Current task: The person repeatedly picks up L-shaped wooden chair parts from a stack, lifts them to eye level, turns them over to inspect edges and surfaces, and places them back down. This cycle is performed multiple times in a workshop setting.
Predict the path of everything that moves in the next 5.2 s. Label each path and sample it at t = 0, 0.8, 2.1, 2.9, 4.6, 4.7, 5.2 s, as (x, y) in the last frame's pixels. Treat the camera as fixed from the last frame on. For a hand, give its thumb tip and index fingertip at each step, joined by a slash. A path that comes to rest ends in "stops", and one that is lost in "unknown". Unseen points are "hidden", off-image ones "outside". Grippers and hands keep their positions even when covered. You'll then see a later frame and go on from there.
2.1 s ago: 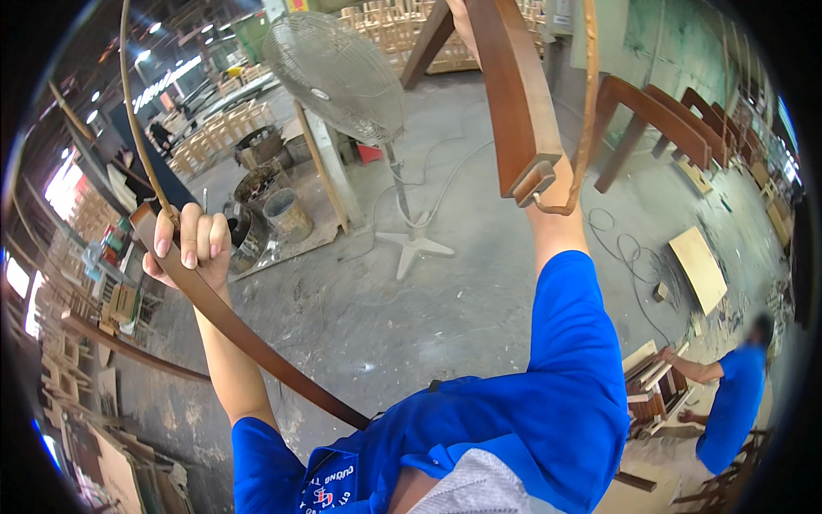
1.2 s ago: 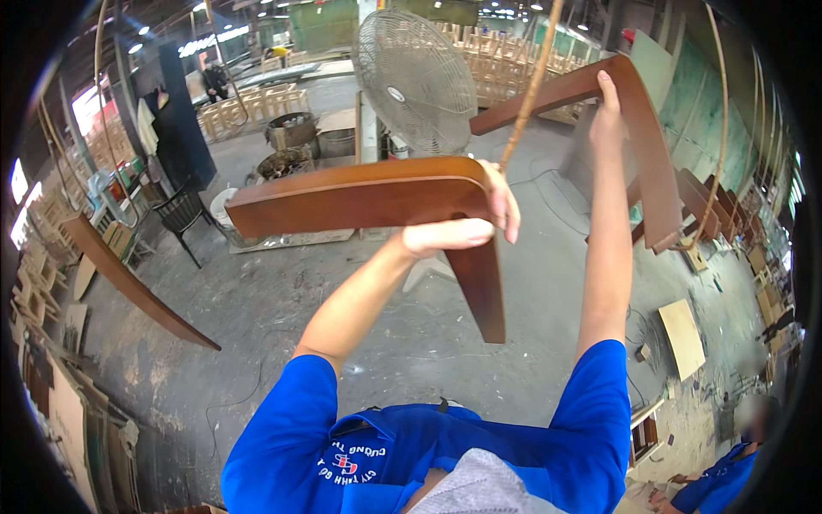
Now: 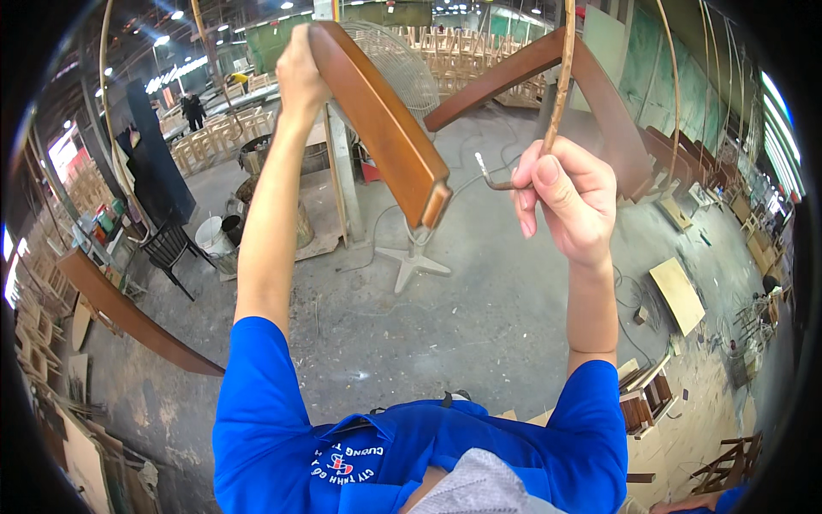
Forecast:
L-shaped brown wooden chair part: (587, 67) (587, 67) (643, 85) (653, 191) (566, 233) stops
L-shaped brown wooden chair part: (366, 103) (420, 70) (524, 92) (439, 149) (530, 128) stops
long metal hanging hook: (676, 96) (676, 96) (676, 96) (747, 192) hidden hidden hidden
long metal hanging hook: (561, 90) (546, 79) (519, 41) (429, 71) hidden hidden hidden
left hand: (328, 47)/(313, 25) outside (544, 97)/(547, 75) (461, 137)/(471, 110) (486, 298)/(471, 267) (421, 438)/(403, 427) outside
right hand: (543, 164)/(515, 180) (525, 149)/(500, 128) (618, 101)/(648, 91) (642, 191)/(651, 170) (534, 255)/(535, 248) (459, 374)/(450, 369) (380, 495)/(379, 492)

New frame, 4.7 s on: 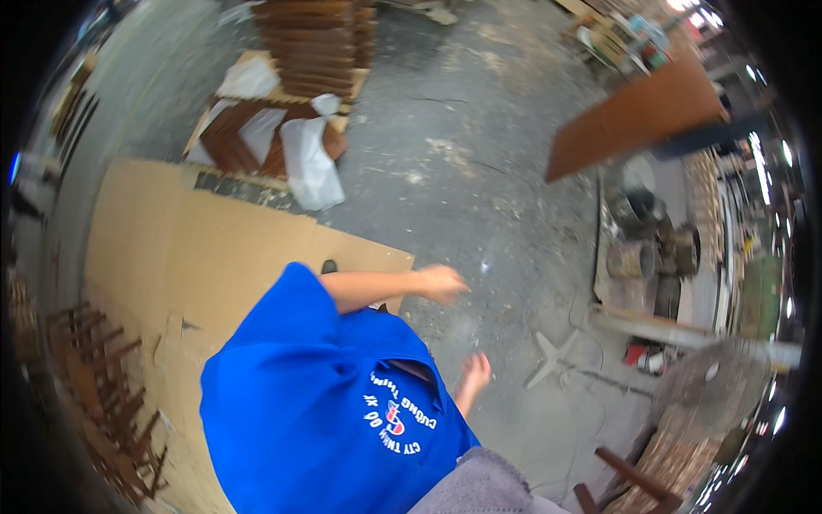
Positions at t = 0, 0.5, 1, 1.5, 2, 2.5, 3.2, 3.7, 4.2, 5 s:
L-shaped brown wooden chair part: hidden (224, 133) (224, 133) (224, 133) (230, 143) (224, 136) (179, 87) (109, 73) (256, 38) (429, 14)
L-shaped brown wooden chair part: hidden (231, 126) (231, 126) (231, 126) (231, 126) (231, 126) (230, 107) (267, 31) (297, 194) (360, 459)
white foam wrapping sheet: (311, 163) (311, 163) (311, 163) (315, 158) (313, 110) (299, 115) stops
left hand: (444, 302)/(463, 293) (205, 290)/(211, 292) (253, 305)/(258, 309) (248, 179)/(249, 192) (256, 171)/(259, 185) (255, 167)/(251, 174) (190, 161)/(189, 163) (123, 79)/(134, 67) (214, 19)/outside (486, 47)/(541, 34)
right hand: (472, 363)/(478, 357) (389, 228)/(390, 228) (324, 188)/(328, 193) (316, 177)/(320, 175) (319, 104)/(321, 90) (259, 154)/(266, 145) (251, 137)/(263, 130) (262, 77)/(274, 73) (331, 253)/(364, 278) (398, 477)/(385, 506)

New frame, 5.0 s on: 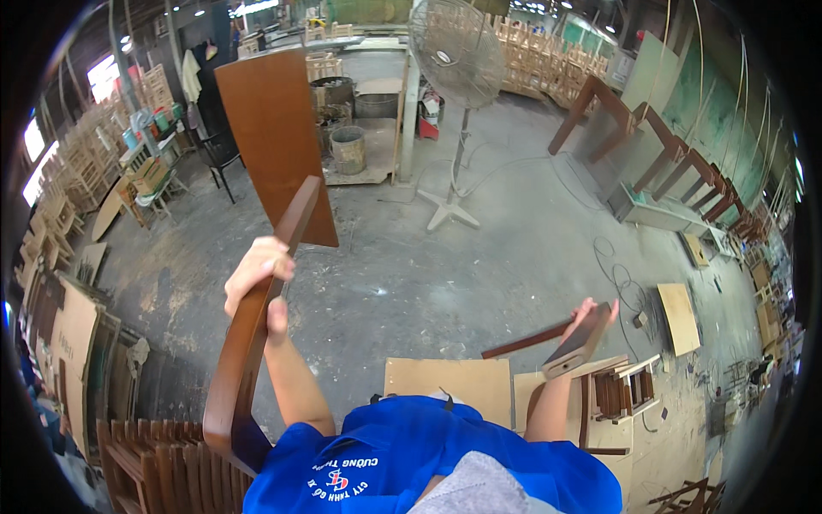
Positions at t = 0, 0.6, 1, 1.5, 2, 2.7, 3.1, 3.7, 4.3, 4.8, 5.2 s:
L-shaped brown wooden chair part: (242, 360) (484, 158) (483, 103) (389, 30) (352, 54) (358, 152) (361, 157) (368, 156) (373, 155) (377, 149) (379, 76)
L-shaped brown wooden chair part: (584, 334) (533, 243) (553, 211) (560, 195) (571, 140) (562, 64) (565, 69) (570, 70) (575, 74) (588, 82) (598, 81)
long metal hanging hook: hidden hidden hidden hidden (474, 9) outside outside outside outside outside hidden
left hand: (285, 308)/(269, 258) (494, 121)/(479, 112) (484, 76)/(469, 75) (475, 72)/(480, 63) (451, 59)/(452, 62) (460, 60)/(460, 67) (464, 60)/(463, 66) (470, 60)/(470, 66) (482, 61)/(478, 66) stops
right hand: (588, 303)/(613, 302) (547, 202)/(555, 199) (532, 180)/(542, 172) (544, 174)/(560, 164) (547, 107)/(563, 98) (541, 24)/(552, 16) (544, 24)/(552, 16) (548, 22)/(554, 14) (553, 24)/(558, 18) (563, 30)/(566, 25) (569, 40)/(571, 36)

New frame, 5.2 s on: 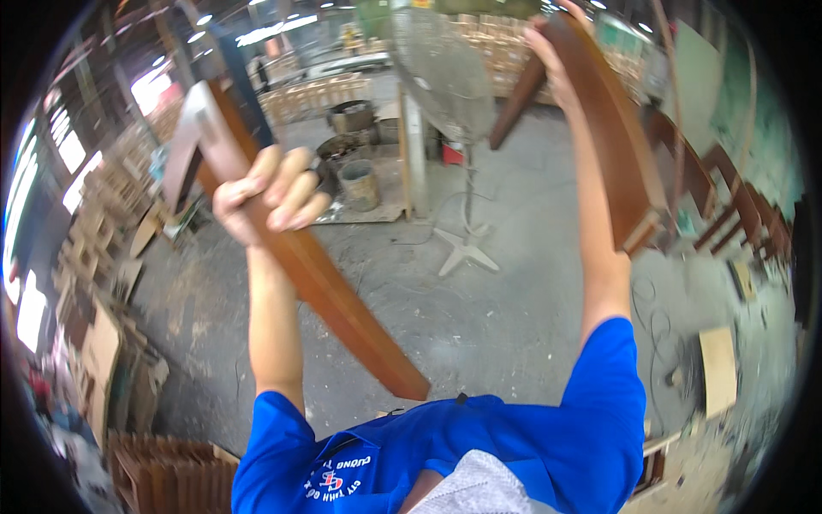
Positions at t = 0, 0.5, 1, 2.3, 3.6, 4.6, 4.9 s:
L-shaped brown wooden chair part: (244, 180) (295, 141) (290, 175) (434, 66) (503, 111) (504, 121) (422, 142)
L-shaped brown wooden chair part: (597, 103) (533, 62) (533, 62) (533, 62) (533, 62) (725, 177) (736, 217)
long metal hanging hook: hidden hidden hidden (608, 120) (546, 84) (476, 37) (366, 56)
left hand: (240, 189)/(249, 191) (424, 203)/(434, 177) (433, 193)/(427, 156) (374, 42)/(353, 35) (513, 95)/(527, 71) (520, 106)/(514, 90) (450, 105)/(437, 76)
right hand: (531, 32)/(536, 23) (532, 83)/(518, 80) (489, 108)/(458, 105) (579, 218)/(566, 219) (552, 216)/(556, 203) (722, 204)/(761, 195) (730, 236)/(773, 228)

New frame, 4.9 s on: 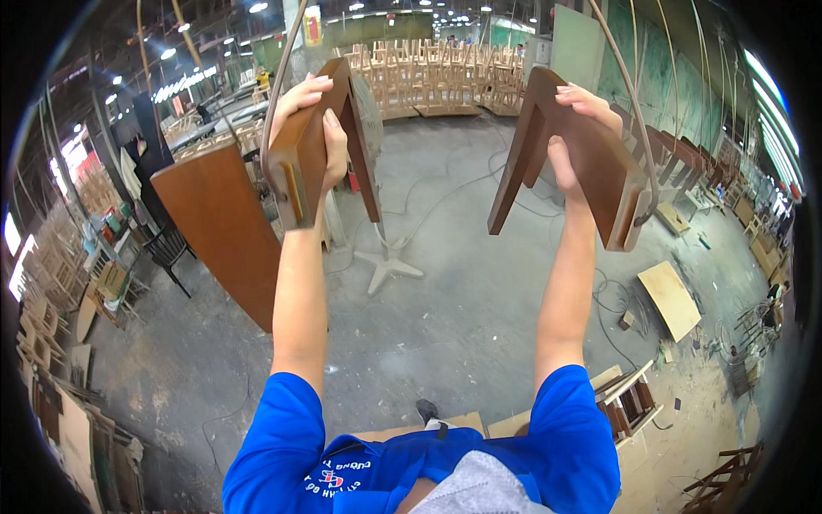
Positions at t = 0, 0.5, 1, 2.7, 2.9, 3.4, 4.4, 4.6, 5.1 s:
L-shaped brown wooden chair part: (312, 135) (301, 205) (327, 193) hidden hidden hidden hidden hidden hidden
L-shaped brown wooden chair part: (568, 122) (570, 183) (573, 160) hidden hidden hidden hidden hidden hidden
long metal hanging hook: (632, 96) (656, 107) (674, 119) hidden hidden hidden hidden hidden hidden
long metal hanging hook: (276, 90) (289, 99) (315, 92) hidden hidden hidden hidden hidden hidden
left hand: (326, 111)/(315, 94) (327, 171)/(318, 147) (344, 164)/(337, 138) outside outside outside outside outside outside
right hand: (559, 134)/(584, 105) (568, 200)/(583, 165) (569, 178)/(584, 143) (372, 454)/(370, 454) (345, 452)/(344, 450) (323, 498)/(327, 493) outside outside outside

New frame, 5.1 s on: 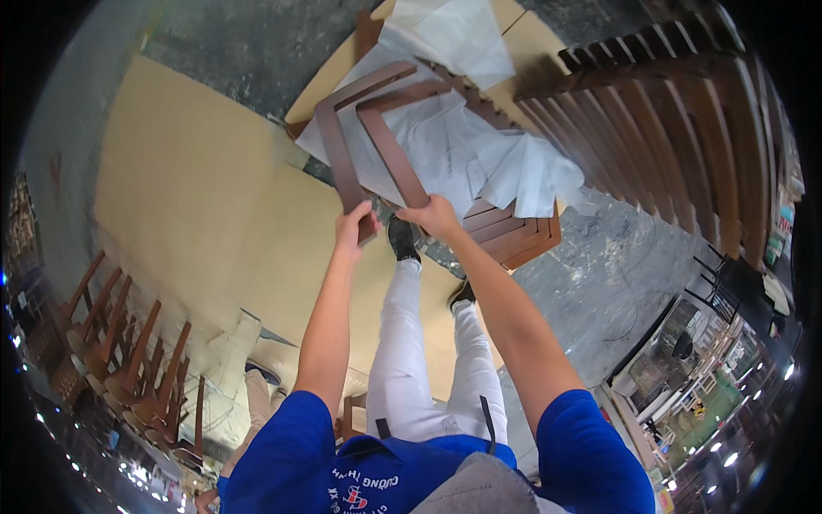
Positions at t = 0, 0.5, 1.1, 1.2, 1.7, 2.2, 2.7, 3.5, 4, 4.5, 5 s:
L-shaped brown wooden chair part: (329, 118) hidden (713, 395) (729, 418) (715, 450) (727, 450) (721, 465) (729, 471) (726, 471) (717, 478) (714, 483)
L-shaped brown wooden chair part: (372, 118) (708, 386) outside outside outside outside outside outside outside outside outside
left hand: (367, 205)/(368, 211) (233, 489)/(215, 372) outside/(701, 472) (677, 500)/(708, 470) (698, 475)/(714, 464) (714, 457)/(726, 451) (710, 461)/(712, 463) (704, 465)/(704, 468) (700, 466)/(701, 469) (694, 470)/(696, 474) (691, 474)/(692, 478)
right hand: (400, 217)/(420, 211) (597, 425)/(608, 401) outside outside outside outside outside outside outside outside outside

